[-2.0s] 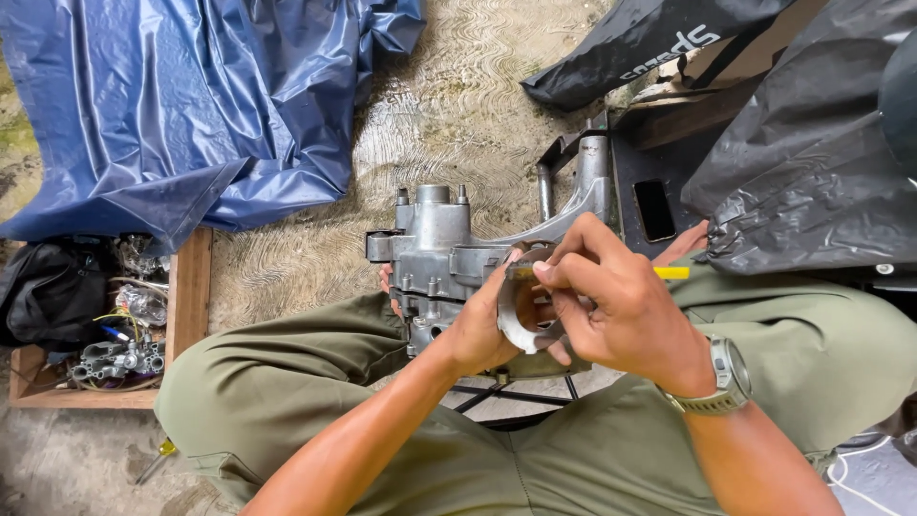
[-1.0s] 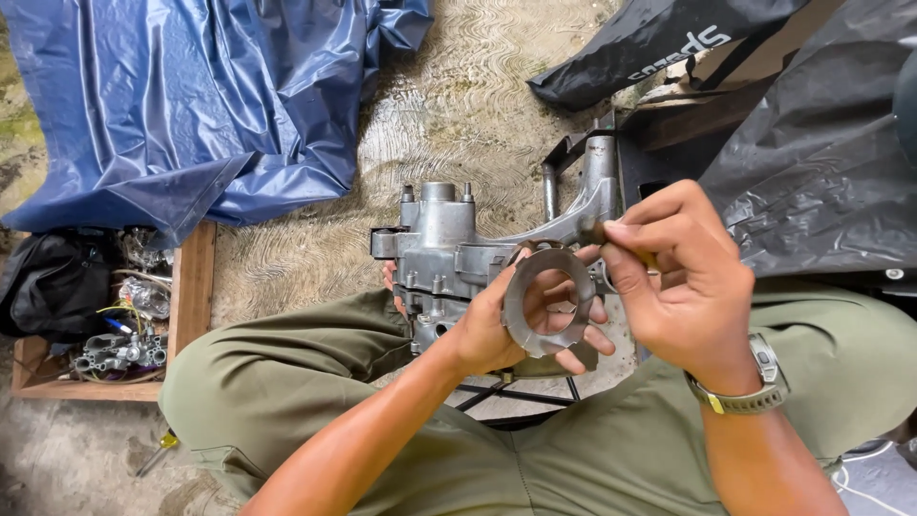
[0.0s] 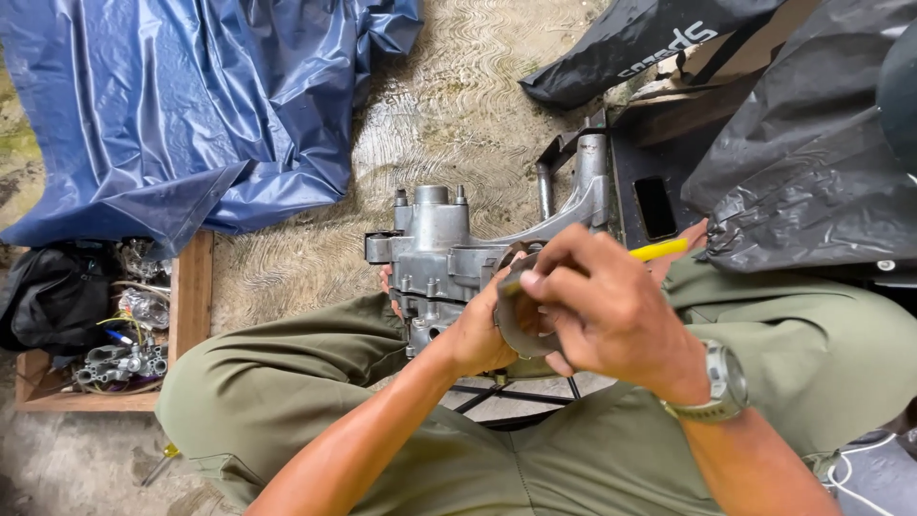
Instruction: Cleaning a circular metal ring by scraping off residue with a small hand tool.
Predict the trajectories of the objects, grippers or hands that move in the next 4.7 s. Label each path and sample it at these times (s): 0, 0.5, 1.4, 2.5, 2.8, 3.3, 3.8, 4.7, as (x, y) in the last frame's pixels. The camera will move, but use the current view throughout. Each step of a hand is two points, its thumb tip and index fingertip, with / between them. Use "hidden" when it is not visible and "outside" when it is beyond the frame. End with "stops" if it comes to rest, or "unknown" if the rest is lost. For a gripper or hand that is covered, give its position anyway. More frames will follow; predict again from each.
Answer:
left hand: (518, 257)/(580, 286) (532, 270)/(566, 294) (539, 269)/(587, 286) (521, 252)/(591, 280) (518, 249)/(594, 253) (520, 251)/(582, 287) (524, 254)/(585, 276) (520, 254)/(587, 275)
right hand: (544, 283)/(539, 288) (536, 287)/(539, 294) (551, 275)/(556, 283) (543, 288)/(534, 291) (537, 296)/(526, 296) (549, 277)/(543, 279) (556, 266)/(553, 267) (552, 265)/(554, 269)

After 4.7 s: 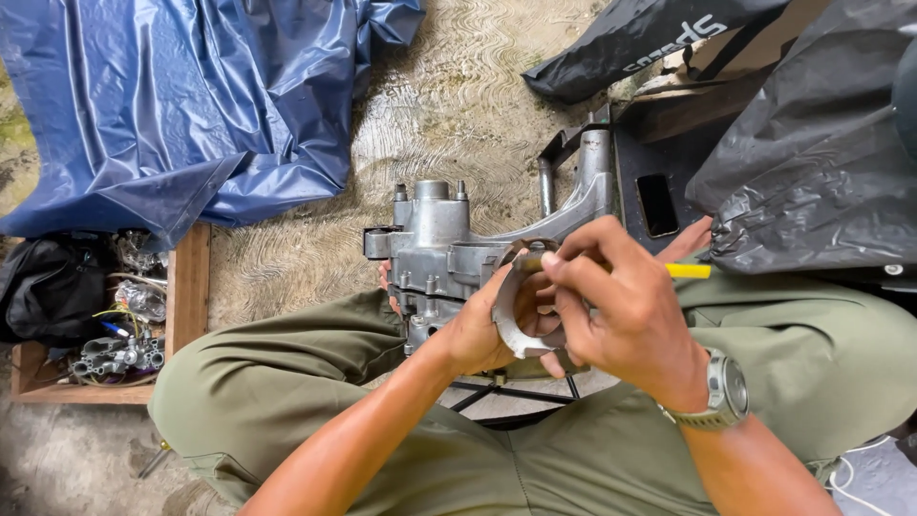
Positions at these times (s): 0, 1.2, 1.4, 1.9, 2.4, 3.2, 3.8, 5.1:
yellow-handled scraper knife: (616, 268) (612, 278) (604, 289) (585, 302) (616, 270) (624, 246) (621, 247) (630, 243)
left hand: (522, 254)/(590, 276) (527, 256)/(585, 287) (520, 264)/(568, 292) (531, 259)/(598, 257) (525, 254)/(587, 292) (538, 248)/(582, 327) (539, 250)/(580, 319) (541, 256)/(580, 341)
right hand: (556, 267)/(558, 271) (559, 279)/(552, 286) (541, 289)/(542, 293) (532, 304)/(526, 307) (559, 278)/(551, 282) (586, 263)/(565, 266) (589, 277)/(568, 276) (575, 261)/(593, 287)

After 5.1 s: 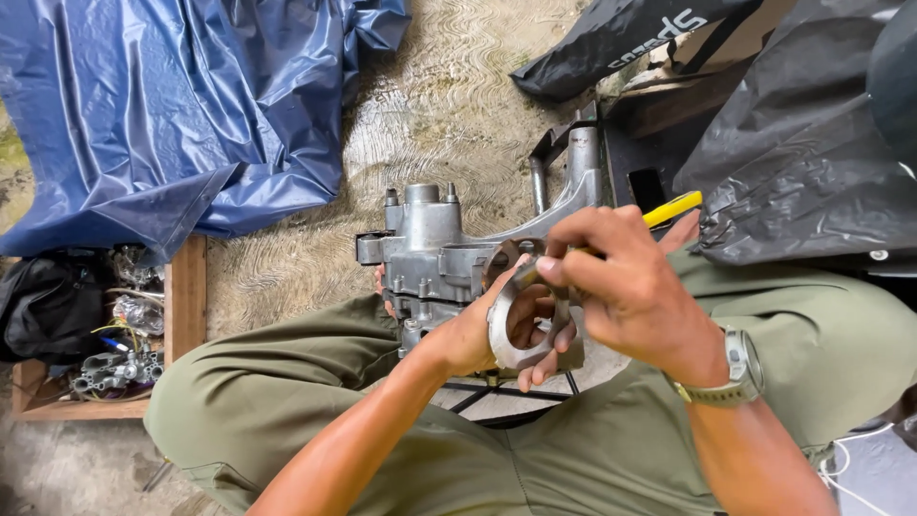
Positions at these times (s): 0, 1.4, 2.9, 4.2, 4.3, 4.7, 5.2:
yellow-handled scraper knife: (609, 239) (610, 239) (583, 260) (607, 239) (578, 263) (611, 240) (586, 263)
right hand: (556, 259)/(575, 285) (557, 259)/(567, 280) (544, 279)/(527, 296) (571, 261)/(551, 278) (528, 299)/(517, 302) (571, 261)/(555, 279) (537, 296)/(522, 300)

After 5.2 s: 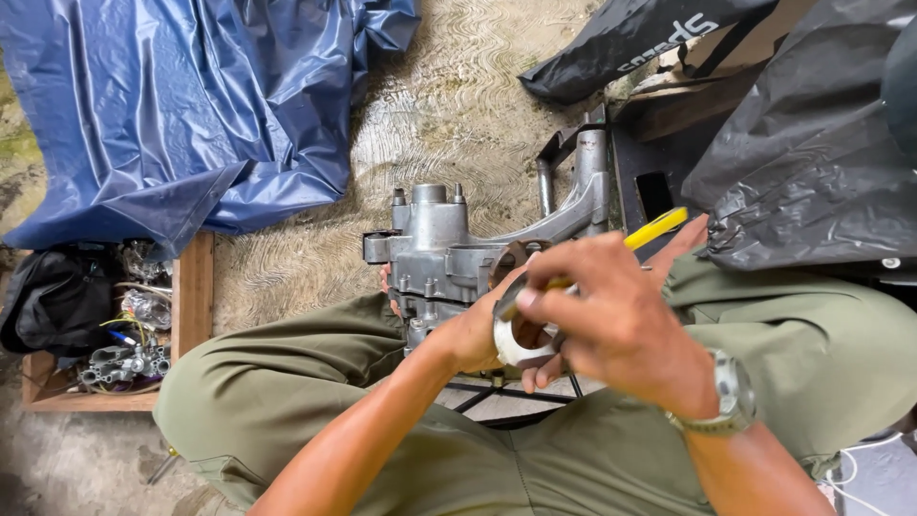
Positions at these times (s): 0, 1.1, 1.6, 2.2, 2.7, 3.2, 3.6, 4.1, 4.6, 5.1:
yellow-handled scraper knife: (593, 264) (638, 245) (606, 257) (609, 257) (648, 239) (615, 249) (603, 260) (618, 247) (605, 252) (588, 263)
left hand: (538, 252)/(577, 346) (520, 255)/(595, 263) (530, 254)/(587, 304) (531, 255)/(586, 317) (528, 252)/(601, 283) (508, 245)/(589, 277) (517, 247)/(585, 281) (516, 247)/(583, 290) (522, 252)/(579, 300) (526, 253)/(580, 307)
right hand: (544, 296)/(529, 299) (596, 240)/(585, 246) (557, 260)/(553, 263) (560, 262)/(566, 274) (599, 230)/(601, 231) (570, 259)/(557, 254) (553, 268)/(550, 274) (566, 260)/(574, 271) (560, 268)/(568, 290) (558, 288)/(531, 293)

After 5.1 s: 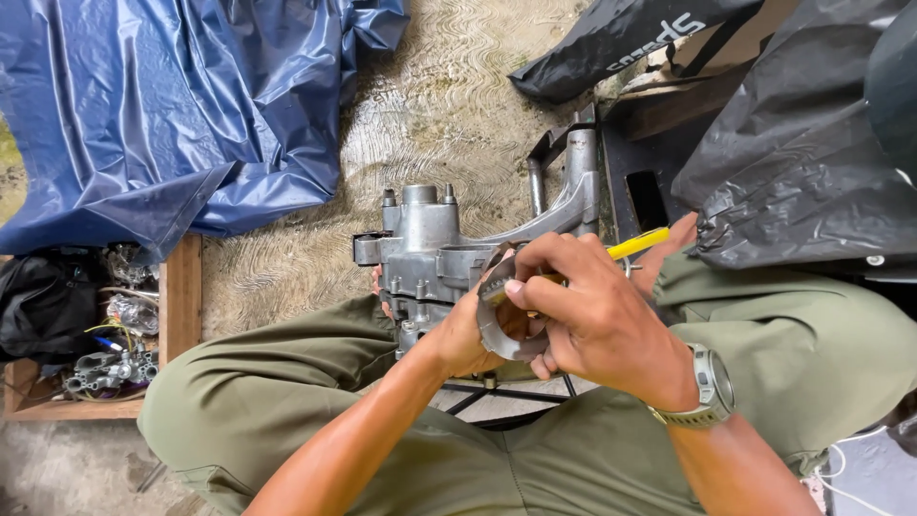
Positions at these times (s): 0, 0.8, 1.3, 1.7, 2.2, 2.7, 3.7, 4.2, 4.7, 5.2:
flat metal ring: (517, 308) (517, 305) (517, 300) (524, 301) (513, 302) (515, 301) (517, 290) (522, 290) (515, 296) (508, 293)
yellow-handled scraper knife: (577, 265) (624, 246) (623, 247) (608, 254) (570, 287) (581, 288) (626, 233) (589, 239) (584, 252) (573, 266)
left hand: (516, 256)/(570, 309) (501, 252)/(584, 283) (516, 272)/(568, 239) (525, 265)/(582, 282) (514, 259)/(580, 286) (511, 264)/(582, 299) (496, 245)/(560, 227) (508, 237)/(577, 263) (505, 244)/(573, 274) (514, 251)/(572, 263)
right hand: (548, 291)/(521, 296) (580, 258)/(567, 267) (577, 252)/(573, 257) (557, 260)/(559, 269) (524, 293)/(513, 293) (531, 290)/(525, 292) (586, 228)/(589, 233) (549, 249)/(535, 248) (542, 250)/(537, 255) (516, 268)/(529, 277)

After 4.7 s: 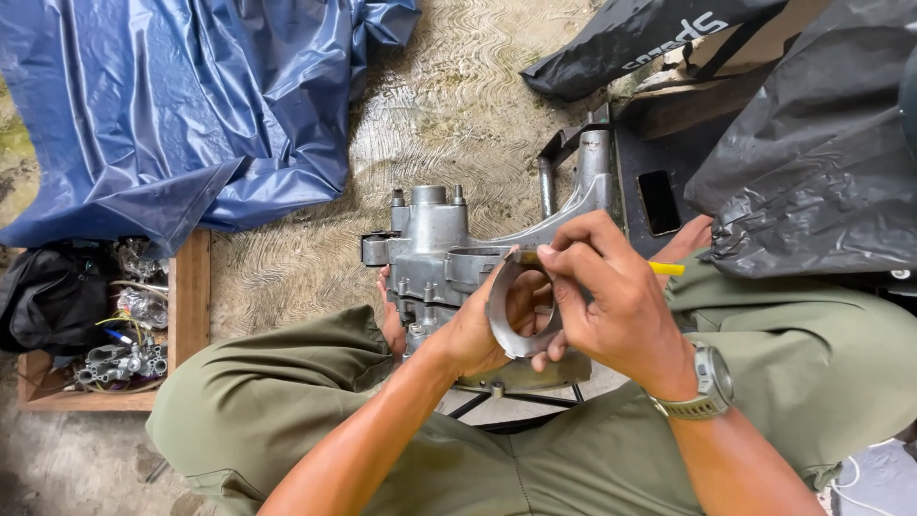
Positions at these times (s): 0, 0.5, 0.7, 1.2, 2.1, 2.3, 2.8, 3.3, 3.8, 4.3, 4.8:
yellow-handled scraper knife: (599, 264) (588, 279) (566, 300) (572, 300) (572, 302) (578, 300) (597, 280) (596, 278) (582, 286) (559, 298) (595, 279)
left hand: (517, 251)/(586, 283) (526, 259)/(585, 272) (530, 262)/(586, 268) (517, 250)/(585, 248) (527, 254)/(590, 254) (525, 250)/(592, 255) (525, 250)/(593, 262) (526, 248)/(594, 267) (526, 249)/(597, 274) (528, 240)/(601, 271) (522, 240)/(597, 278)
right hand: (556, 260)/(551, 266) (530, 279)/(542, 288) (519, 308)/(509, 306) (514, 304)/(517, 309) (516, 305)/(509, 302) (519, 301)/(516, 300) (540, 275)/(537, 279) (540, 266)/(547, 278) (525, 287)/(525, 293) (512, 300)/(503, 301) (535, 269)/(543, 276)

